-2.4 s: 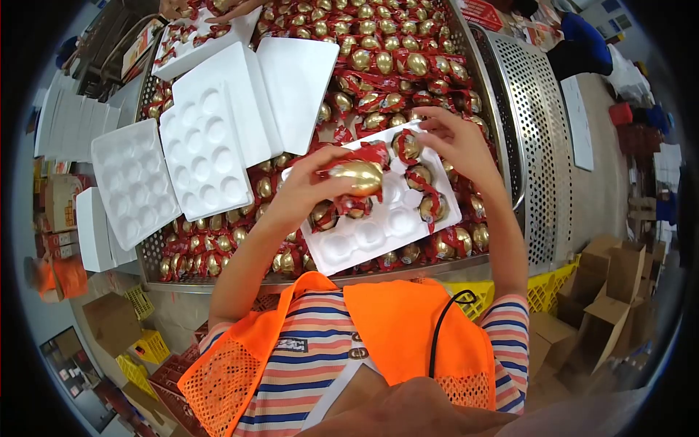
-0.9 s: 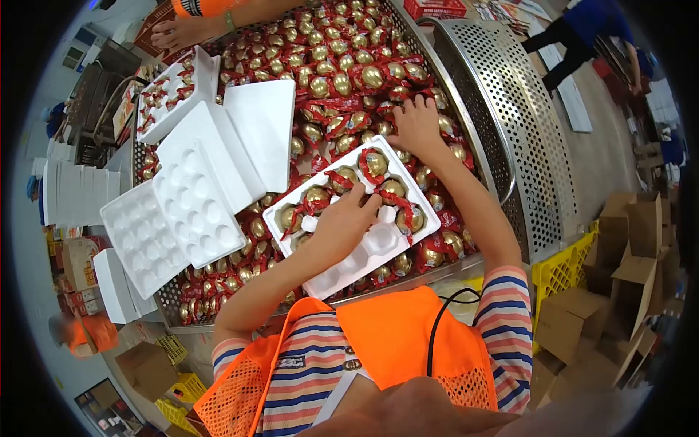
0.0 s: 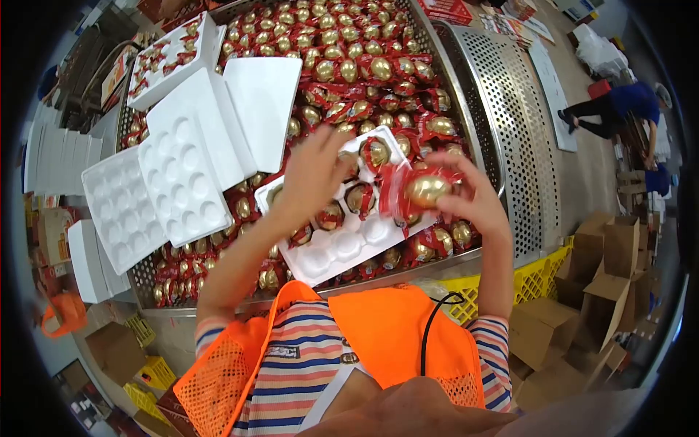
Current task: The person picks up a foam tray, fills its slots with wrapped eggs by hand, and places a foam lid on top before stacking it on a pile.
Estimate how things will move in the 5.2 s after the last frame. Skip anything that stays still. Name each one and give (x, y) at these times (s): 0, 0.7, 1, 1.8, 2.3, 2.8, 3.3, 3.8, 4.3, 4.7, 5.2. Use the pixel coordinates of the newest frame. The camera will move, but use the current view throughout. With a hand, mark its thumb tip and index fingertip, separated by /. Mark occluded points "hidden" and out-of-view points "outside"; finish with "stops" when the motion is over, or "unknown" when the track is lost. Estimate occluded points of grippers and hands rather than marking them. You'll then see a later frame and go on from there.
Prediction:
gold egg in red wrapper: (426, 189) (374, 226) (373, 227) stops
gold egg in red wrapper: hidden hidden (361, 98) (299, 244) (317, 262) (317, 262) (316, 262) (316, 262) (314, 264) (310, 269) (309, 266)
gold egg in red wrapper: hidden hidden hidden hidden hidden (401, 67) (411, 85) (382, 185) (373, 216) (358, 228) (356, 230)
left hand: (352, 162)/(349, 142) (360, 123)/(372, 100) (360, 104)/(359, 86) (301, 267)/(288, 222) (317, 279)/(319, 255) (311, 275)/(318, 257) (315, 272)/(317, 263) (311, 273)/(318, 260) (313, 276)/(315, 250) (312, 278)/(307, 252) (271, 245)/(258, 222)
right hand: (439, 201)/(430, 167) (375, 239)/(373, 223) (381, 235)/(377, 222) (314, 238)/(317, 222) (361, 196)/(362, 188) (390, 95)/(396, 72) (420, 77)/(401, 78) (375, 233)/(366, 224) (354, 270)/(348, 241) (339, 267)/(328, 245) (345, 257)/(340, 244)

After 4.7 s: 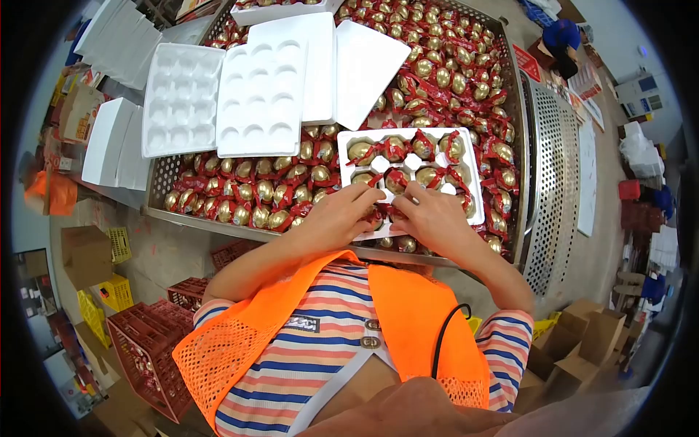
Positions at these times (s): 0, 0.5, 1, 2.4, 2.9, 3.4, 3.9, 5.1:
white foam egg tray: (410, 181) (410, 181) (409, 184) (262, 243) (247, 238) (219, 235) (220, 233) hidden
white dimpled foam lid: (261, 98) (261, 98) (261, 98) (261, 98) (261, 98) (261, 98) (273, 87) (203, 236)
gold egg in red wrapper: (395, 216) (391, 218) (394, 219) (288, 268) (288, 268) (288, 268) (288, 268) hidden
left hand: (371, 228)/(380, 199) (342, 183)/(333, 159) (354, 174)/(350, 168) (203, 274)/(200, 257) (184, 258)/(188, 243) (163, 259)/(168, 241) (163, 263)/(165, 246) (161, 270)/(170, 247)
right hand: (400, 226)/(400, 201) (406, 222)/(406, 207) (405, 225)/(402, 209) (316, 244)/(316, 198) (204, 241)/(185, 231) (226, 103)/(230, 65) (295, 47)/(312, 34) (226, 174)/(245, 149)

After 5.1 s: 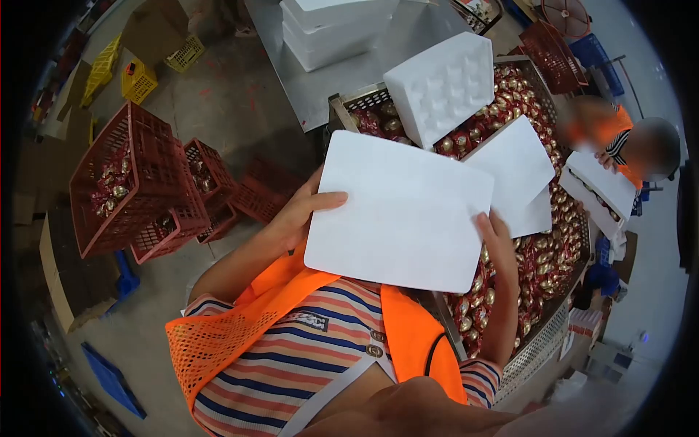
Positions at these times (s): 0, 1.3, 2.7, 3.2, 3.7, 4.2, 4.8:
white foam egg tray: hidden (341, 2) outside stops
white dimpled foam lid: (399, 213) outside outside stops
white foam egg tray: (442, 87) (442, 87) (477, 172) (448, 205) (431, 196) (465, 210) (465, 210)
gold egg in red wrapper: hidden hidden hidden (523, 262) (544, 299) (534, 302) (552, 309)
left hand: (346, 194)/(347, 173) outside (481, 100)/(505, 99) (471, 159)/(485, 172) (449, 149)/(463, 152) (523, 281)/(533, 282) (478, 301)/(496, 286)
right hand: (476, 214)/(478, 201) outside (498, 285)/(508, 277) (534, 262)/(524, 255) (549, 306)/(545, 291) (526, 309)/(546, 305) (549, 315)/(557, 305)

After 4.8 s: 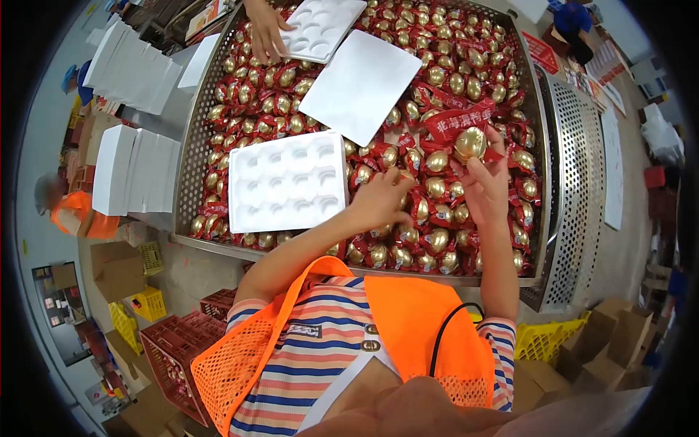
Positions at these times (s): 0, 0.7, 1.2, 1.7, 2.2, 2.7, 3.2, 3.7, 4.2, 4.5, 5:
gold egg in red wrapper: (470, 143) (428, 148) (317, 152) (315, 153) (310, 149) stops
gold egg in red wrapper: (400, 201) (335, 165) (236, 160) (236, 160) (235, 156) (301, 186) (245, 170) stops
gold egg in red wrapper: hidden hidden hidden hidden hidden hidden hidden hidden hidden (378, 228) (394, 175)
left hand: (406, 219)/(408, 185) (299, 147)/(331, 146) (219, 167)/(230, 159) (219, 166)/(230, 160) (225, 168)/(224, 146) (293, 205)/(286, 167) (240, 180)/(234, 161) (247, 169)/(235, 161) (242, 171)/(237, 158) (248, 173)/(243, 159) (335, 261)/(339, 242)
right hand: (469, 159)/(480, 126) (440, 151)/(433, 133) (316, 154)/(327, 139) (316, 154)/(318, 145) (321, 155)/(315, 148) (314, 157)/(320, 151) (351, 135)/(346, 143) (366, 168)/(362, 171) (397, 179)/(394, 177) (378, 241)/(368, 218) (407, 181)/(398, 160)

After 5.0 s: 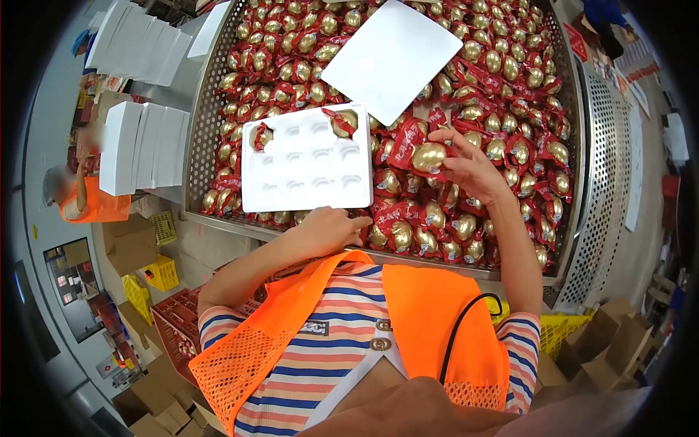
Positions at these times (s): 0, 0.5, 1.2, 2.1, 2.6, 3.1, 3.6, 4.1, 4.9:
gold egg in red wrapper: (428, 157) (430, 147) (423, 144) (356, 174) hidden hidden hidden hidden (347, 170)
gold egg in red wrapper: hidden (357, 215) (338, 197) (288, 177) (297, 187) (285, 207) (329, 213) (335, 213) (231, 219)
left hand: (356, 244)/(362, 224) (361, 230)/(364, 204) (321, 191)/(334, 165) (277, 186)/(273, 154) (311, 204)/(270, 172) (302, 207)/(254, 213) (347, 215)/(317, 217) (357, 228)/(313, 210) (219, 228)/(219, 206)
right hand: (443, 166)/(433, 141) (442, 156)/(434, 133) (431, 155)/(422, 128) (355, 175)/(347, 156) (358, 179)/(351, 170) (355, 180)/(349, 174) (352, 198)/(353, 186) (360, 193)/(364, 196) (357, 206)/(354, 213)

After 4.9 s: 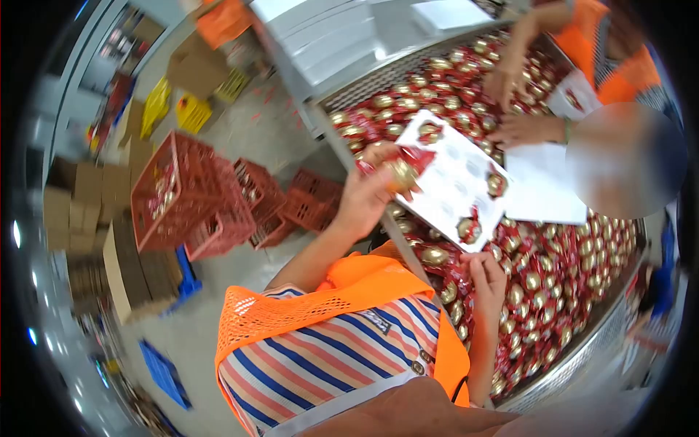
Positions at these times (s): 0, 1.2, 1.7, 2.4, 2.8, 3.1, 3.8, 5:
white foam egg tray: (453, 180) (453, 180) (453, 180) (453, 180) (455, 165) (447, 139) stops
gold egg in red wrapper: (400, 174) (249, 190) hidden hidden hidden hidden hidden hidden
gold egg in red wrapper: hidden hidden hidden hidden hidden hidden (361, 106) (469, 104)
left hand: (387, 169)/(396, 152) (250, 185)/(247, 189) (248, 174)/(244, 172) (342, 92)/(356, 73) (428, 128)/(438, 118) (404, 92)/(408, 85) (382, 57)/(393, 55) (410, 101)/(420, 92)
right hand: (475, 259)/(465, 260) (424, 211)/(417, 228) (415, 207)/(416, 223) (417, 214)/(411, 219) (473, 225)/(491, 223) (475, 193)/(480, 187) (363, 119)/(366, 98) (456, 122)/(479, 93)

